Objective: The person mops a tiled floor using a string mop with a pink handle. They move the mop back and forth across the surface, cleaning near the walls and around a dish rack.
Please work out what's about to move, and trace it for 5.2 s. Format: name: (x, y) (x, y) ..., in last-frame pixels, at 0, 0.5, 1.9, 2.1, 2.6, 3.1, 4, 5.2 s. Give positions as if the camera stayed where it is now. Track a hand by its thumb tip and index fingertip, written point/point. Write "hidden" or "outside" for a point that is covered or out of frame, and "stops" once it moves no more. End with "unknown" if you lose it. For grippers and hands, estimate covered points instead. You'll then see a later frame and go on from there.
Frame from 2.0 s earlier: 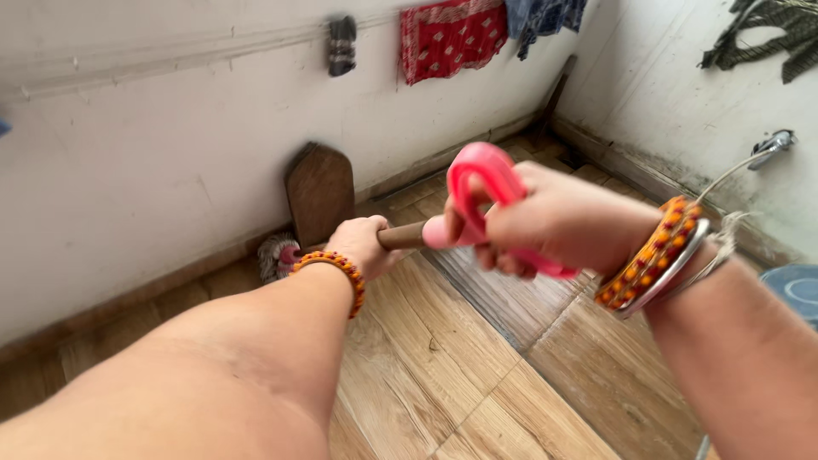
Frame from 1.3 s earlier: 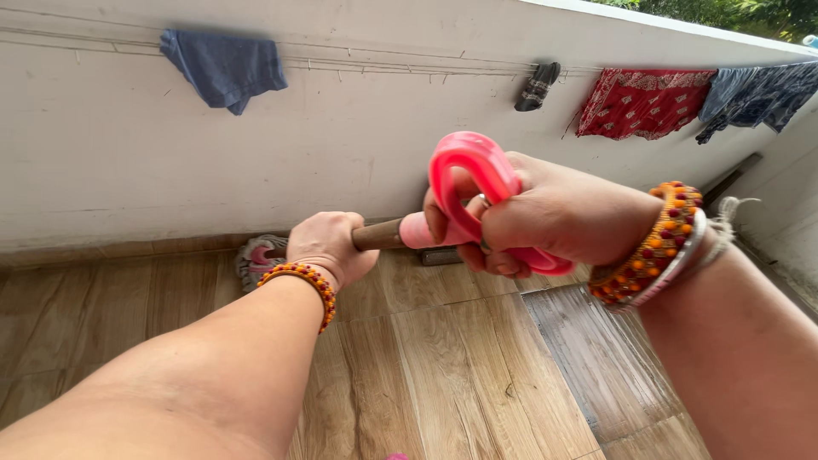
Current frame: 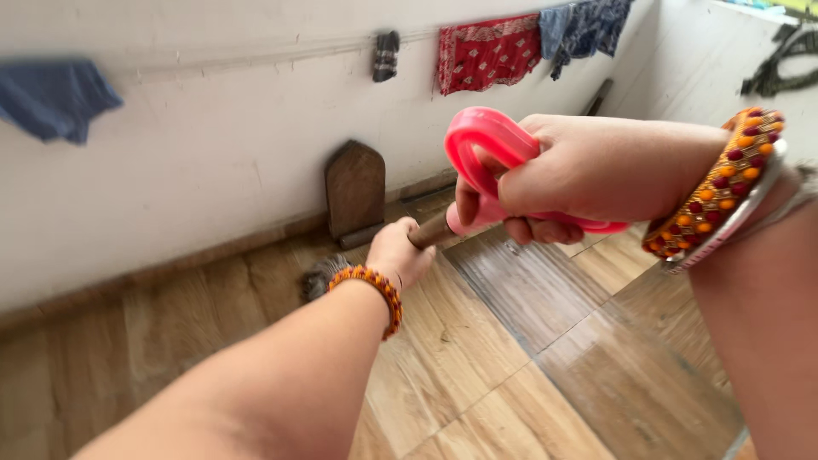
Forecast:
string mop with pink handle: (432, 230) (398, 246) (493, 270) (500, 274) (658, 273) (565, 277) (501, 237) (572, 350)
left hand: (433, 250)/(421, 240) (412, 260)/(391, 245) (506, 272)/(515, 288) (530, 283)/(535, 303) (619, 255)/(620, 251) (556, 277)/(563, 288) (497, 253)/(501, 253) (541, 307)/(559, 322)
right hand: (489, 211)/(475, 229) (426, 264)/(431, 270) (580, 340)/(545, 298) (580, 347)/(558, 322) (756, 301)/(778, 297) (669, 329)/(657, 327) (540, 271)/(518, 258) (722, 439)/(676, 423)

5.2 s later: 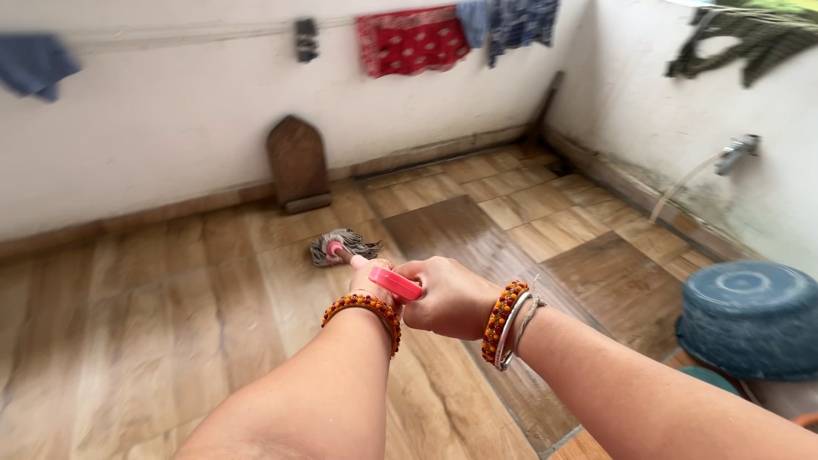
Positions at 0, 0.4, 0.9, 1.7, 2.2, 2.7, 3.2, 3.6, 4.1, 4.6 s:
string mop with pink handle: (360, 263) (184, 311) (168, 329) (404, 345) (294, 358) (42, 425) (232, 305) (256, 260) (321, 202) (361, 228)
left hand: (378, 242)/(397, 257) (225, 276)/(253, 290) (230, 288)/(254, 303) (427, 311)/(436, 323) (342, 322)/(353, 331) (164, 370)/(182, 380) (299, 275)/(296, 279) (331, 255)/(332, 255) (351, 249)/(344, 214) (390, 256)/(391, 234)
right hand: (406, 310)/(393, 306) (266, 359)/(235, 337) (263, 352)/(233, 340) (418, 426)/(425, 413) outside outside (128, 374)/(186, 388) (231, 281)/(247, 282) (313, 199)/(320, 197) (364, 166)/(360, 202)

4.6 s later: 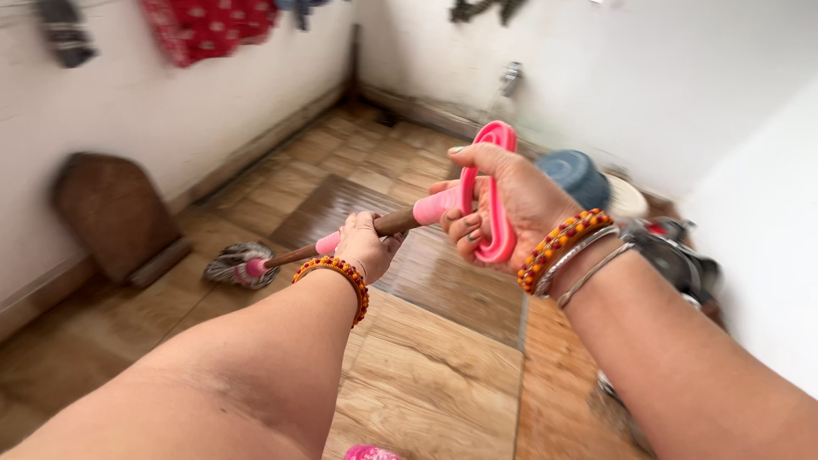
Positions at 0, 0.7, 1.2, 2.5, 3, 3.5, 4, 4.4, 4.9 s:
string mop with pink handle: (390, 224) (405, 241) (311, 212) (274, 110) (270, 112) (327, 102) (471, 160) (580, 225) (524, 182)
left hand: (400, 240)/(380, 220) (427, 255)/(392, 254) (363, 113)/(329, 132) (277, 36)/(282, 55) (272, 38)/(273, 57) (333, 98)/(331, 124) (476, 161)/(464, 171) (594, 234)/(580, 236) (520, 196)/(514, 203)
right hand: (453, 152)/(428, 193) (441, 341)/(433, 286) (313, 236)/(332, 214) (267, 139)/(271, 135) (265, 134)/(268, 128) (313, 169)/(312, 161) (437, 216)/(436, 210) (541, 276)/(541, 260) (466, 253)/(469, 238)

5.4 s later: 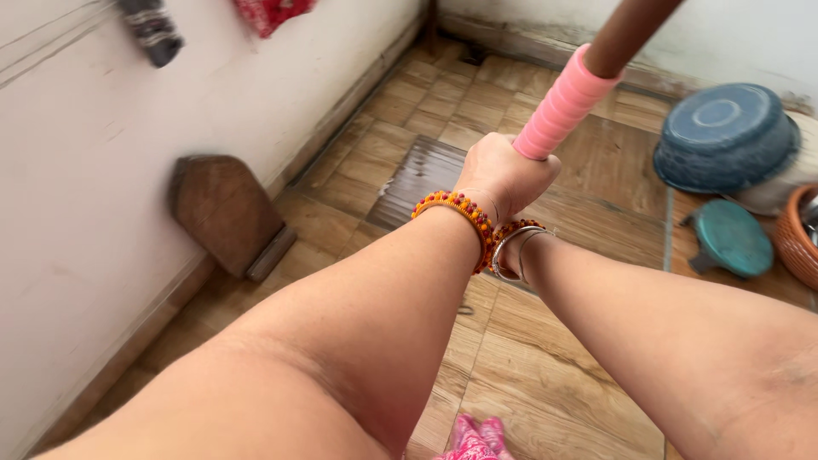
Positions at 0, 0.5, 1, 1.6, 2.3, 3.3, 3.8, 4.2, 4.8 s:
string mop with pink handle: (550, 128) (591, 157) outside outside outside hidden hidden hidden outside
left hand: (550, 163)/(539, 166) (600, 207)/(587, 206) outside outside outside outside unknown
right hand: (439, 243)/(436, 219) (479, 254)/(477, 229) (670, 383)/(675, 351) (652, 426)/(650, 406) outside unknown

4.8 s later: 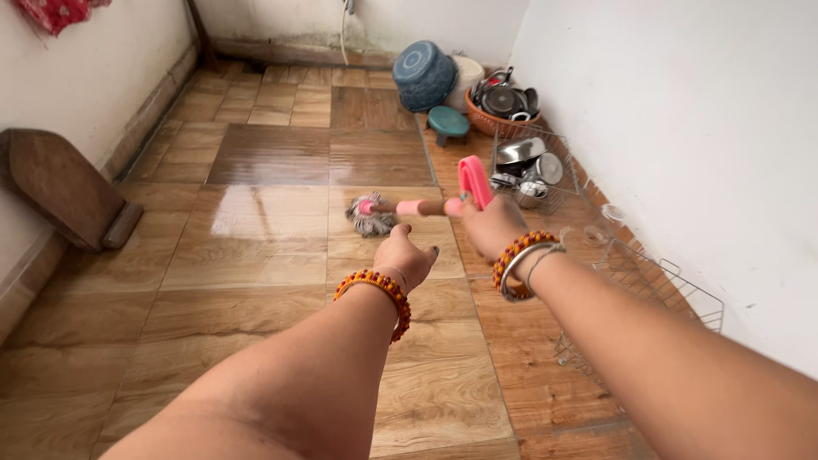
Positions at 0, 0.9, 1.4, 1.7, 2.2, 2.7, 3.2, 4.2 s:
string mop with pink handle: (412, 208) (474, 203) (572, 259) (499, 228) (443, 191) (497, 209) (692, 276) (534, 178)
left hand: (436, 249)/(404, 227) (542, 201)/(529, 167) (620, 228)/(613, 223) (521, 203)/(520, 200) (455, 196)/(452, 204) (513, 208)/(520, 214) (729, 281)/(678, 275) (544, 207)/(516, 180)
right hand: (463, 197)/(469, 214) (588, 133)/(579, 174) (716, 234)/(738, 228) (581, 219)/(590, 221) (500, 225)/(466, 204) (586, 248)/(566, 237) (803, 319)/(733, 290) (556, 205)/(553, 202)

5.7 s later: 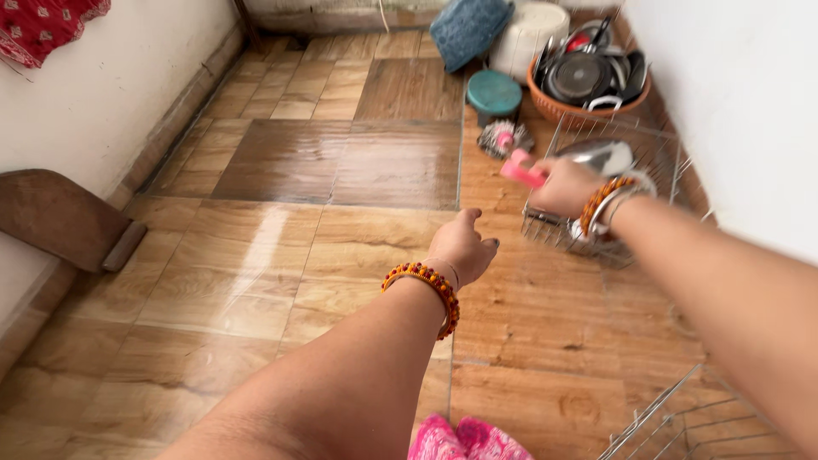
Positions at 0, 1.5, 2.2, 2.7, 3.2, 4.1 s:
string mop with pink handle: (516, 160) (511, 205) (522, 177) (554, 155) (522, 245) (447, 446)
left hand: (494, 245)/(476, 213) (509, 262)/(520, 221) (511, 277)/(496, 235) (492, 258)/(477, 220) (489, 306)/(489, 251) outside/(517, 413)
right hand: (535, 202)/(533, 181) (521, 244)/(527, 238) (519, 209)/(526, 196) (564, 192)/(569, 188) (545, 313)/(545, 294) outside

